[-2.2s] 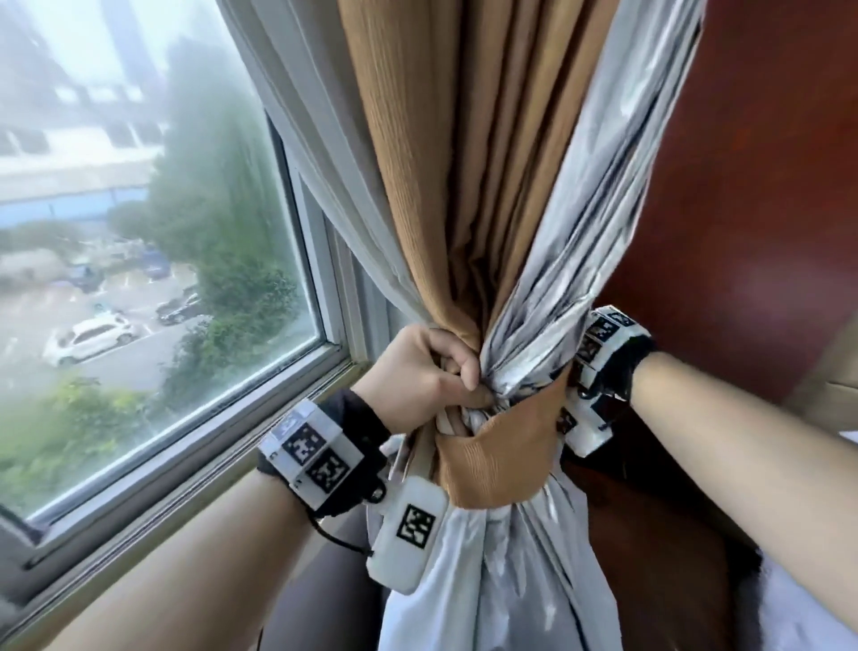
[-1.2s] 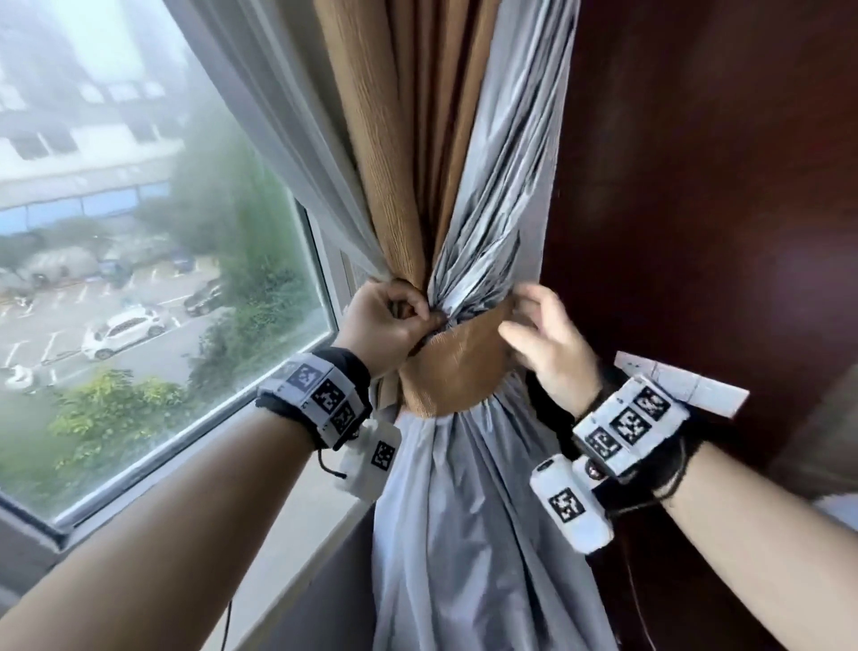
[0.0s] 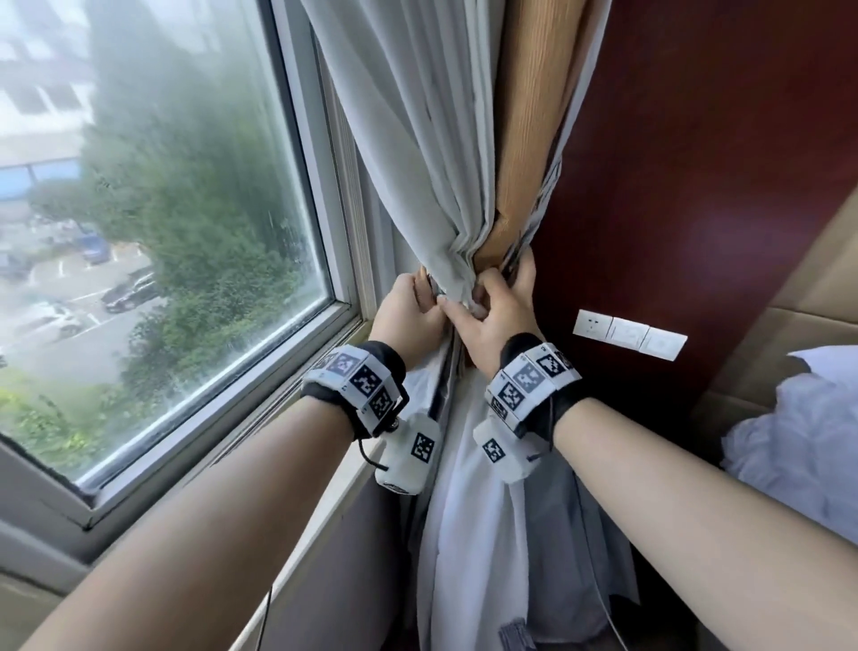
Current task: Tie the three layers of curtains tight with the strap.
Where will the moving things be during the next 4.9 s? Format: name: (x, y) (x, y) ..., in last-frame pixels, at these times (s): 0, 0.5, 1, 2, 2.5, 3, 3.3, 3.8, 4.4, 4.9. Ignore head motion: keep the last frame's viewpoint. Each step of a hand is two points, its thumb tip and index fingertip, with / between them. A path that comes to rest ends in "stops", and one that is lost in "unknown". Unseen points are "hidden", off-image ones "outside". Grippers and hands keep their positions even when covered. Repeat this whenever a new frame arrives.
three-layer curtain bundle: (472, 248) (460, 253) (493, 265) (477, 279) (487, 257) (489, 261) (483, 267) (490, 289) (503, 308) (486, 319)
brown tieback strap: (450, 337) (437, 328) (477, 362) (464, 337) (472, 325) (476, 318) (471, 317) (482, 344) (470, 370) (467, 371)
left hand: (445, 301)/(432, 302) (429, 342)/(450, 319) (467, 347)/(474, 360) (447, 340)/(452, 337) (459, 334)/(466, 330) (465, 344)/(453, 344) (470, 355)/(459, 357) (453, 338)/(445, 315) (459, 356)/(460, 340) (434, 350)/(461, 351)
right hand: (438, 303)/(467, 300) (417, 274)/(459, 240) (472, 314)/(486, 259) (440, 351)/(465, 322) (461, 337)/(482, 324) (449, 333)/(477, 305) (450, 319)/(470, 295) (462, 359)/(477, 329) (444, 380)/(473, 364) (458, 384)/(492, 372)

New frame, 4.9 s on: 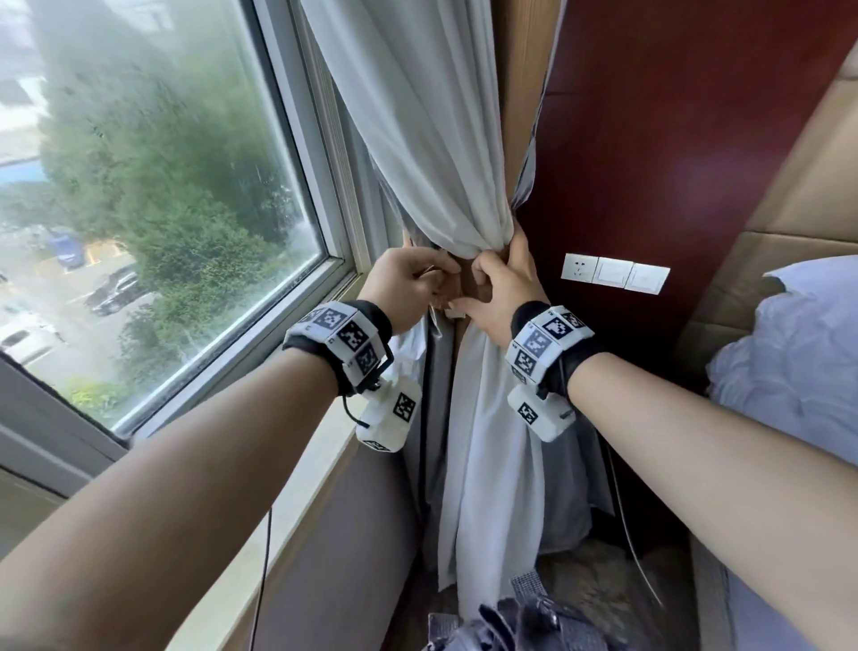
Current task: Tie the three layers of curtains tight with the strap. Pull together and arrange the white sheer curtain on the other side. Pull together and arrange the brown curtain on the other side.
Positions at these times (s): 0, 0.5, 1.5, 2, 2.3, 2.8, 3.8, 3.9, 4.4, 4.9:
three-layer curtain bundle: (476, 228) (477, 233) (623, 245) hidden hidden hidden hidden hidden hidden hidden
brown tieback strap: (463, 282) (482, 272) (633, 346) hidden hidden hidden hidden hidden hidden hidden
left hand: (430, 275)/(455, 272) (436, 298)/(456, 284) outside unknown
right hand: (455, 305)/(486, 289) (459, 313)/(471, 309) outside/(18, 636) unknown

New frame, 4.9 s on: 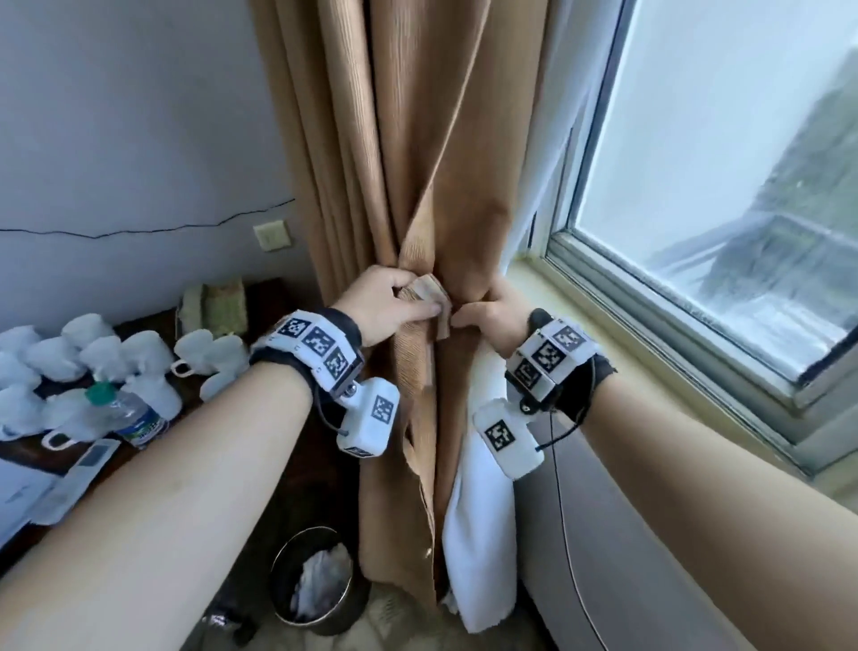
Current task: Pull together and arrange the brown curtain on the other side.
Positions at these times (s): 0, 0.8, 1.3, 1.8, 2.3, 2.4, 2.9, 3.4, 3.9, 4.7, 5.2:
white sheer curtain: (516, 248) (392, 175) (517, 180) (556, 196) (496, 154) (474, 154) (436, 148) (438, 138) (471, 141) (424, 119) (426, 133)
brown curtain: (429, 248) (423, 229) (437, 226) (420, 228) (450, 210) (450, 204) (422, 198) (441, 173) (438, 187) (434, 152) (422, 119)
brown tieback strap: (422, 322) (459, 343) (450, 330) (467, 319) (493, 333) stops
left hand: (441, 311)/(440, 308) (460, 321)/(468, 314) (471, 303)/(482, 300) (496, 326)/(486, 329) (445, 232)/(428, 254) (471, 238)/(444, 261) (412, 214)/(400, 182) (486, 200)/(450, 232) (392, 183)/(389, 171) (462, 191)/(497, 209) (423, 168)/(437, 169)
right hand: (449, 324)/(439, 295) (439, 258)/(457, 263) (474, 266)/(473, 265) (444, 256)/(444, 246) (489, 250)/(480, 247) (499, 243)/(486, 240) (497, 247)/(497, 239) (481, 244)/(489, 242) (496, 249)/(502, 241) (454, 230)/(461, 228) (486, 247)/(479, 234)

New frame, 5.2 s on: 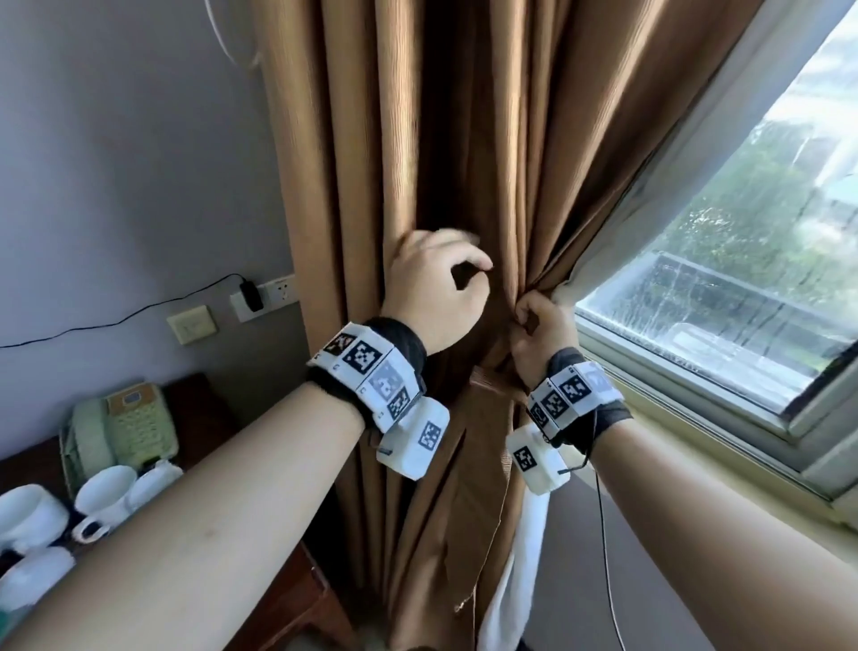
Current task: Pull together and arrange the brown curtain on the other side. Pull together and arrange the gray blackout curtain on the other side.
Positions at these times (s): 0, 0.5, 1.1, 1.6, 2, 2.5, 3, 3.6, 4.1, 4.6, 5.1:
white sheer curtain: (590, 268) (592, 253) (600, 266) (582, 259) (599, 263) (552, 241) (570, 256) (582, 253) (590, 264) (617, 272) (608, 267)
brown curtain: (469, 221) (476, 233) (491, 229) (469, 247) (499, 233) (449, 235) (485, 235) (485, 251) (503, 251) (544, 243) (521, 253)
left hand: (478, 271)/(486, 270) (515, 269)/(500, 274) (482, 273)/(497, 262) (479, 303)/(503, 318) (491, 280)/(500, 287) (411, 290)/(439, 299) (483, 269)/(495, 285) (410, 249)/(380, 228) (496, 288)/(528, 302) (530, 290)/(557, 308) (416, 248)/(402, 235)
right hand: (519, 336)/(518, 326) (523, 319)/(519, 311) (511, 316)/(515, 308) (503, 315)/(506, 308) (510, 315)/(522, 312) (475, 304)/(482, 300) (464, 305)/(476, 292) (506, 304)/(509, 298) (512, 317)/(514, 313) (499, 329)/(519, 324) (519, 305)/(522, 296)

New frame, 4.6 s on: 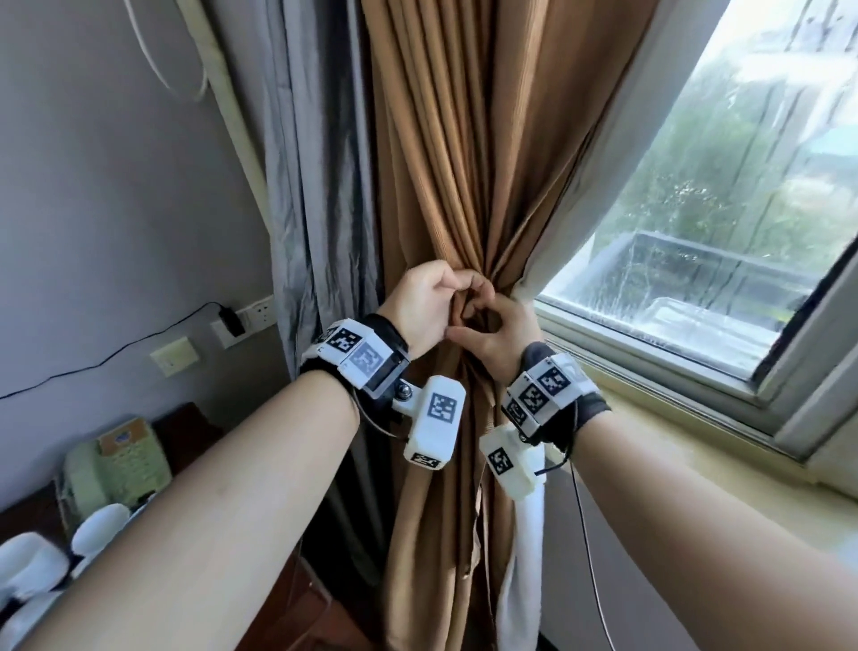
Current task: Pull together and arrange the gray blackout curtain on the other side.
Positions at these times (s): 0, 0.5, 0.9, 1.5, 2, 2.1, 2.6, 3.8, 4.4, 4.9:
white sheer curtain: (552, 262) (548, 257) (556, 252) (493, 244) (505, 255) (498, 253) (498, 251) (501, 249) (512, 253) (508, 248)
brown curtain: (476, 242) (465, 253) (470, 250) (439, 236) (456, 244) (451, 240) (457, 240) (463, 242) (476, 240) (471, 238)
gray blackout curtain: (326, 255) (321, 246) (335, 257) (334, 258) (363, 262) (356, 246) (380, 275) (406, 268) (397, 276) (423, 269)
left hand: (465, 290)/(492, 305) (365, 259)/(352, 248) (362, 255)/(360, 275) (392, 279)/(388, 298) (406, 298)/(430, 295) (365, 284)/(373, 271) (340, 262)/(326, 257) (358, 273)/(370, 264) (350, 274)/(320, 252) (410, 325)/(416, 326)
right hand: (447, 331)/(466, 323) (470, 304)/(470, 295) (477, 296)/(479, 291) (431, 296)/(429, 287) (439, 306)/(444, 303) (436, 305)/(439, 303) (447, 297)/(447, 296) (445, 301)/(439, 293) (454, 298)/(454, 298) (457, 301)/(449, 295)

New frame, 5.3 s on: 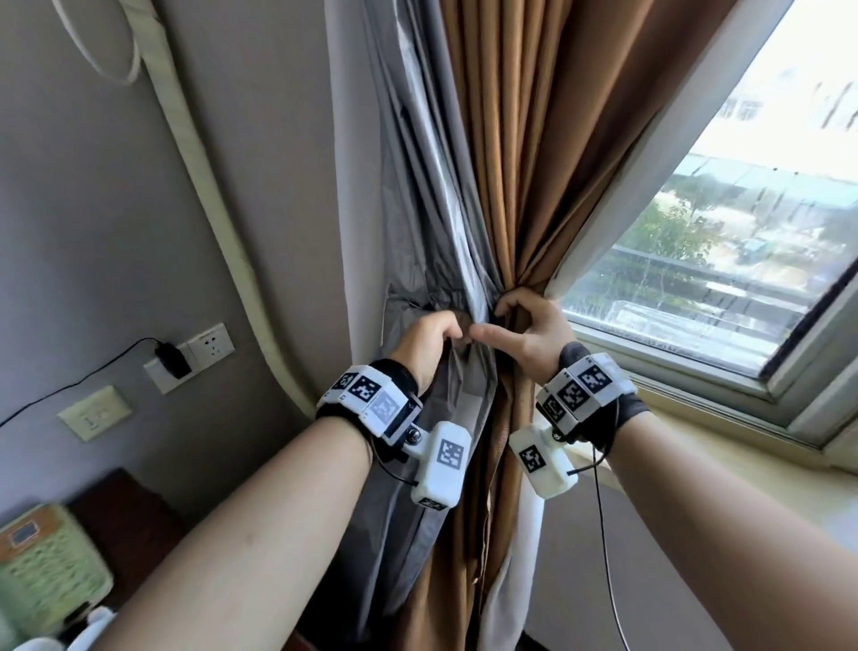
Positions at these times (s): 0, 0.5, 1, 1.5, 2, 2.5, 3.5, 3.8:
white sheer curtain: (576, 268) (573, 266) (582, 265) (578, 260) (581, 262) (611, 254) (624, 255) (628, 252)
brown curtain: (523, 255) (521, 257) (530, 255) (531, 253) (528, 259) (564, 251) (575, 253) (585, 251)
gray blackout curtain: (442, 289) (437, 276) (442, 293) (452, 288) (483, 269) (519, 276) (516, 277) (527, 276)
left hand: (467, 328)/(470, 351) (478, 319)/(471, 279) (431, 263)/(353, 227) (441, 332)/(456, 308) (501, 346)/(507, 316) (487, 339)/(485, 322) (526, 357)/(538, 359) (543, 377)/(542, 391)
right hand: (468, 326)/(497, 321) (493, 318)/(505, 317) (498, 322)/(511, 322) (498, 312)/(504, 307) (480, 317)/(475, 302) (513, 300)/(547, 309) (525, 315)/(523, 296) (517, 300)/(526, 295)

